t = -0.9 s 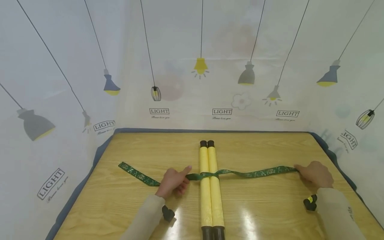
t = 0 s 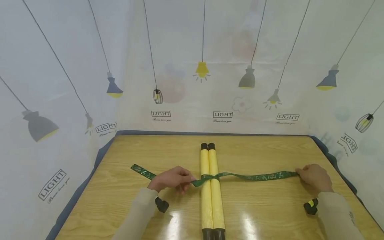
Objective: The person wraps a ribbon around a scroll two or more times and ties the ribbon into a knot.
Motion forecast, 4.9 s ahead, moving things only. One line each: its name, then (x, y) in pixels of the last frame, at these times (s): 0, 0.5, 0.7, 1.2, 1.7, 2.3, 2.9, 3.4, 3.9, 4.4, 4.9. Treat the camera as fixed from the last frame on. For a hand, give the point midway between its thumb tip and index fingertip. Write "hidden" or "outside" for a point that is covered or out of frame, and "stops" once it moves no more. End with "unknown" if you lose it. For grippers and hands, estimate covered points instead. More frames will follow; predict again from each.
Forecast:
green patterned ribbon: (215, 177) (215, 177) (215, 176) (215, 176) (215, 176) (216, 176) (216, 176) (216, 176) (217, 176) (208, 161) (210, 160)
left hand: (193, 180) (193, 187) (193, 188) (197, 180) (202, 176) (206, 175) (207, 174) stops
right hand: (294, 170) (289, 162) (287, 160) (283, 157) (269, 150) (246, 151) (226, 151) (211, 153) (212, 154) (210, 167) (207, 172)

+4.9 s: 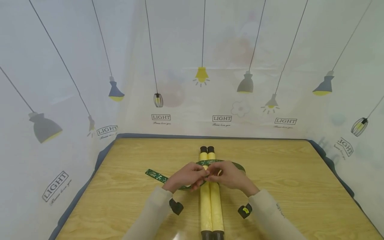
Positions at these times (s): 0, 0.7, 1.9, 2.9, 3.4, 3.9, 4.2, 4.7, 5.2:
green patterned ribbon: (209, 163) (206, 178) (206, 179) (204, 180) (207, 180) (205, 180) (209, 182) (207, 184) (205, 181)
left hand: (207, 174) (200, 163) (198, 165) (198, 184) (213, 194) (223, 202) (209, 183) (207, 169) (205, 168)

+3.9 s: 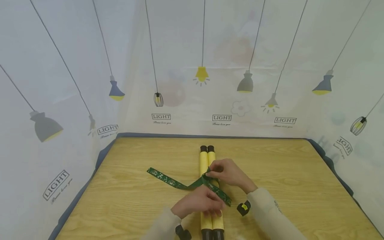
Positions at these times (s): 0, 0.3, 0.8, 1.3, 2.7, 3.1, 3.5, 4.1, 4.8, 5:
left hand: (223, 201) (209, 182) (207, 168) (205, 167) (201, 164) (200, 164) (198, 163) (197, 162) (197, 161) (200, 162)
right hand: (208, 172) (207, 172) (206, 173) (206, 171) (230, 189) (242, 192) (251, 197) (263, 201) (258, 190) (252, 183)

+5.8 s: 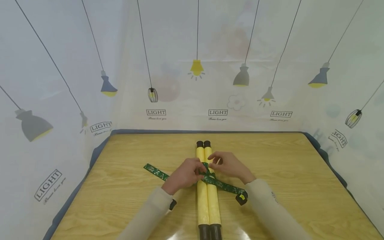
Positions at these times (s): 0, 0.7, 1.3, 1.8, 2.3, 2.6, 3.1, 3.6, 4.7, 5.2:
left hand: (205, 172) (205, 174) (205, 167) (207, 166) (207, 165) (206, 166) (206, 166) (206, 167) (198, 167) (195, 165)
right hand: (208, 161) (205, 164) (209, 163) (210, 165) (208, 164) (208, 164) (209, 166) (209, 167) (213, 165) (220, 165)

